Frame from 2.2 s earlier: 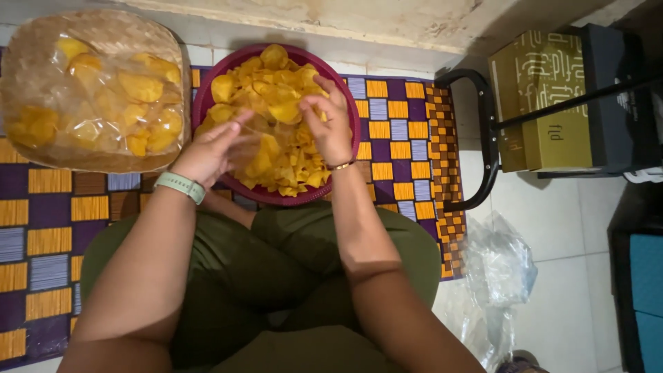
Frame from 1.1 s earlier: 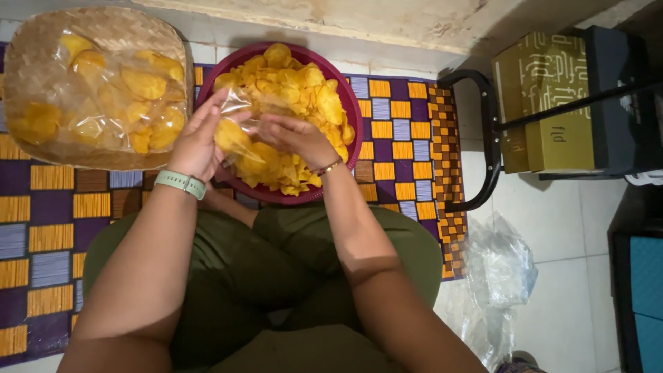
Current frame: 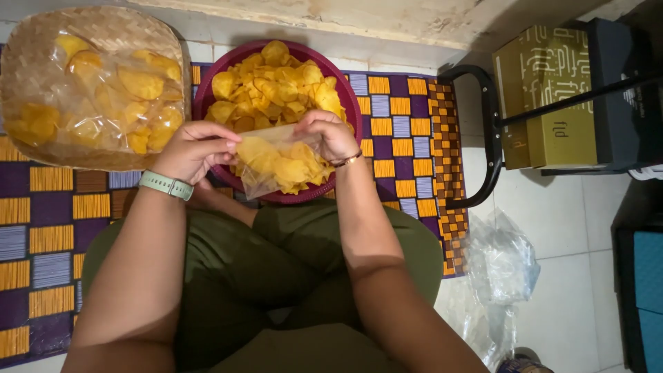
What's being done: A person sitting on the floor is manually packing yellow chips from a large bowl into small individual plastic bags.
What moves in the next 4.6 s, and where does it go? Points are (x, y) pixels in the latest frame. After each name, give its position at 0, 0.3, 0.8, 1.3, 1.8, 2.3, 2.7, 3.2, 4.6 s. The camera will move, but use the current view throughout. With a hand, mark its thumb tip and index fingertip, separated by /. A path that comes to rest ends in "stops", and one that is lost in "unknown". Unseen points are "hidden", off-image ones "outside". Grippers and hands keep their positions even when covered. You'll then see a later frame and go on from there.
small clear plastic bag: (278, 161) (273, 161) (259, 141) (147, 89) (166, 88) stops
left hand: (232, 144)/(236, 135) (222, 141)/(231, 140) (232, 128)/(232, 122) (146, 120)/(146, 110) (136, 123)/(132, 129) (156, 121)/(170, 123) (178, 115)/(187, 110) (189, 114)/(193, 108) (304, 134)/(304, 115)
right hand: (308, 127)/(303, 123) (305, 126)/(297, 128) (292, 135)/(294, 118) (349, 130)/(348, 105) (477, 225)/(472, 224) (444, 288)/(446, 285) (473, 290)/(475, 292) (476, 300)/(476, 294) (321, 129)/(328, 133)

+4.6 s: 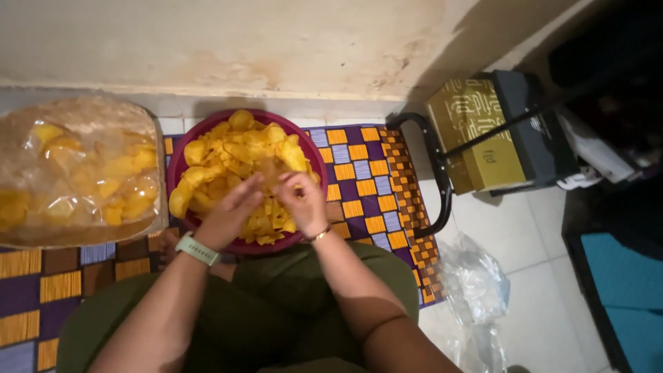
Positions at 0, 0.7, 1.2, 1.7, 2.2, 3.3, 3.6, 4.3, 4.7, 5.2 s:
small clear plastic bag: (269, 184) (263, 205) (270, 196) (256, 194) (258, 197) (257, 193) (265, 207) (249, 211) (228, 190) (229, 185)
left hand: (260, 192)/(259, 174) (256, 204)/(266, 193) (249, 202)/(255, 186) (250, 192)/(249, 176) (248, 195)/(255, 179) (252, 201)/(236, 174) (242, 214)/(240, 184) (235, 213)/(236, 187) (219, 196)/(207, 177) (216, 194)/(205, 176)
right hand: (277, 185)/(283, 187) (263, 193)/(261, 189) (294, 176)/(292, 176) (262, 186)/(273, 178) (268, 186)/(268, 188) (272, 192)/(274, 192) (294, 179)/(293, 182) (298, 177)/(298, 176) (277, 213)/(279, 201) (269, 207)/(284, 184)

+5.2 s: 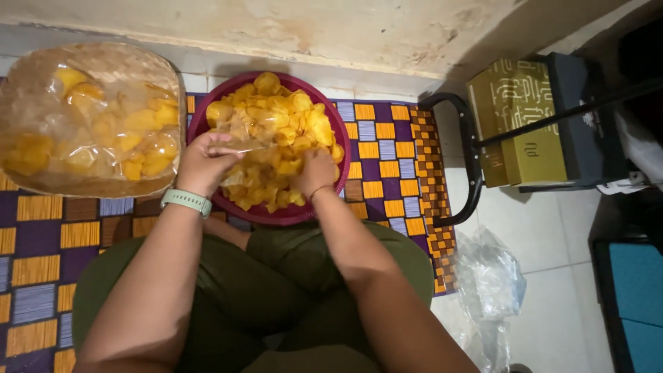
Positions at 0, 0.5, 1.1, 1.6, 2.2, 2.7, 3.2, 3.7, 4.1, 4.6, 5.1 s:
small clear plastic bag: (252, 150) (250, 147) (247, 148) (262, 165) (268, 176) (261, 177) (259, 162) (262, 173) (266, 179) (262, 152) (266, 169)
large yellow chip: hidden hidden (299, 108) (270, 152) (274, 164) (260, 185) hidden hidden hidden hidden hidden
yellow chip: hidden hidden hidden hidden hidden hidden (280, 160) (272, 150) (261, 173) hidden hidden
left hand: (238, 158)/(228, 137) (239, 159)/(231, 137) (235, 161)/(229, 142) (248, 169)/(250, 146) (256, 164)/(262, 156) (250, 154)/(260, 152) (241, 142)/(250, 138) (253, 161)/(262, 156) (259, 159)/(267, 155) (233, 138)/(242, 132) (248, 151)/(259, 143)
right hand: (288, 178)/(306, 156) (319, 148)/(322, 146) (316, 122)/(316, 121) (289, 143)/(289, 140) (288, 149)/(287, 148) (275, 163)/(271, 163) (289, 162)/(291, 161) (286, 148)/(284, 148) (269, 162)/(273, 151) (308, 160)/(317, 149) (305, 128)/(304, 123)

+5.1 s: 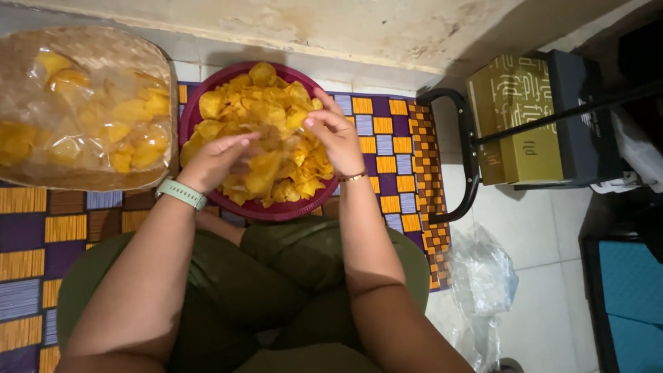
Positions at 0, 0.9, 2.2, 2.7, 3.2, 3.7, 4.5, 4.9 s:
small clear plastic bag: (264, 161) (263, 154) (264, 168) (168, 97) (110, 82) stops
yellow chip: (296, 120) (248, 148) hidden hidden hidden hidden hidden hidden
left hand: (245, 142)/(257, 134) (235, 136)/(248, 121) (248, 153)/(238, 141) (140, 117)/(114, 96) (121, 142)/(85, 135) (169, 138)/(152, 120) (177, 145)/(164, 129) (177, 139)/(165, 121)
right hand: (305, 120)/(304, 115) (283, 133)/(272, 123) (289, 151)/(292, 146) (303, 136)/(303, 130) (387, 151)/(385, 155) (412, 299)/(420, 290) (439, 303)/(442, 305) (448, 309)/(447, 308)

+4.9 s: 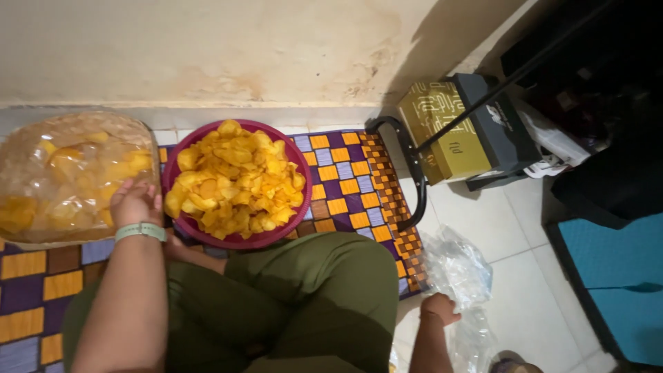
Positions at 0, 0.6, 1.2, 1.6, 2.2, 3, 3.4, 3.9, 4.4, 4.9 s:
small clear plastic bag: hidden (441, 270) (273, 156) (229, 183) (227, 187) (241, 202) (223, 193) (234, 195) (228, 210) (212, 210)
left hand: (143, 188)/(131, 176) (142, 185)/(133, 176) (196, 181)/(197, 166) (219, 190)/(214, 166) (225, 198)/(230, 176) (220, 206)/(226, 194) (205, 193)/(212, 180) (208, 199)/(217, 185) (217, 222)/(218, 200) (198, 205)/(190, 193)
right hand: (433, 304)/(432, 303) (443, 292)/(441, 292) (294, 163)/(314, 133) (235, 184)/(238, 181) (219, 188)/(224, 178) (253, 169)/(253, 168) (225, 188)/(240, 174) (256, 170)/(257, 171) (251, 182)/(251, 182) (278, 174)/(278, 174)

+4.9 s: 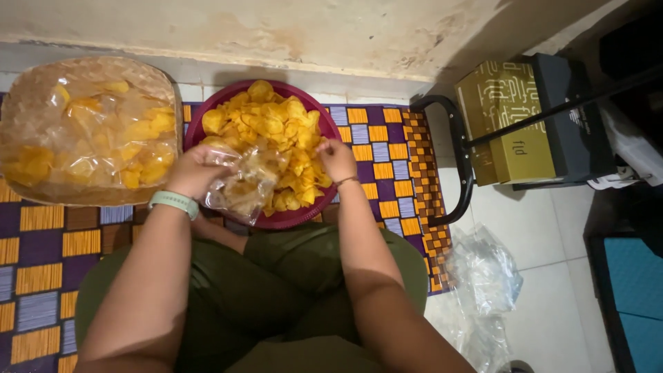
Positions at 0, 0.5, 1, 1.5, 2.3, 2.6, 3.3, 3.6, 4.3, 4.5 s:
small clear plastic bag: (247, 181) (241, 175) (257, 183) (256, 190) (233, 165) (232, 163) (234, 163) (234, 162) (236, 165) (237, 168)
yellow chip: hidden (296, 158) (267, 163) (258, 185) (230, 151) (227, 150) (229, 150) (229, 150) (231, 156) hidden
left hand: (233, 175)/(226, 161) (227, 169)/(215, 153) (247, 184)/(246, 161) (252, 187)/(251, 167) (219, 156)/(212, 143) (217, 154)/(211, 142) (219, 155)/(212, 143) (219, 155)/(211, 142) (220, 161)/(214, 148) (224, 164)/(220, 151)
right hand: (319, 151)/(319, 150) (306, 158)/(304, 157) (275, 163)/(275, 158) (265, 186)/(267, 179) (285, 175)/(286, 172) (295, 172)/(300, 164) (280, 177)/(297, 148) (282, 172)/(286, 165) (297, 156)/(294, 153) (290, 146)/(289, 142)

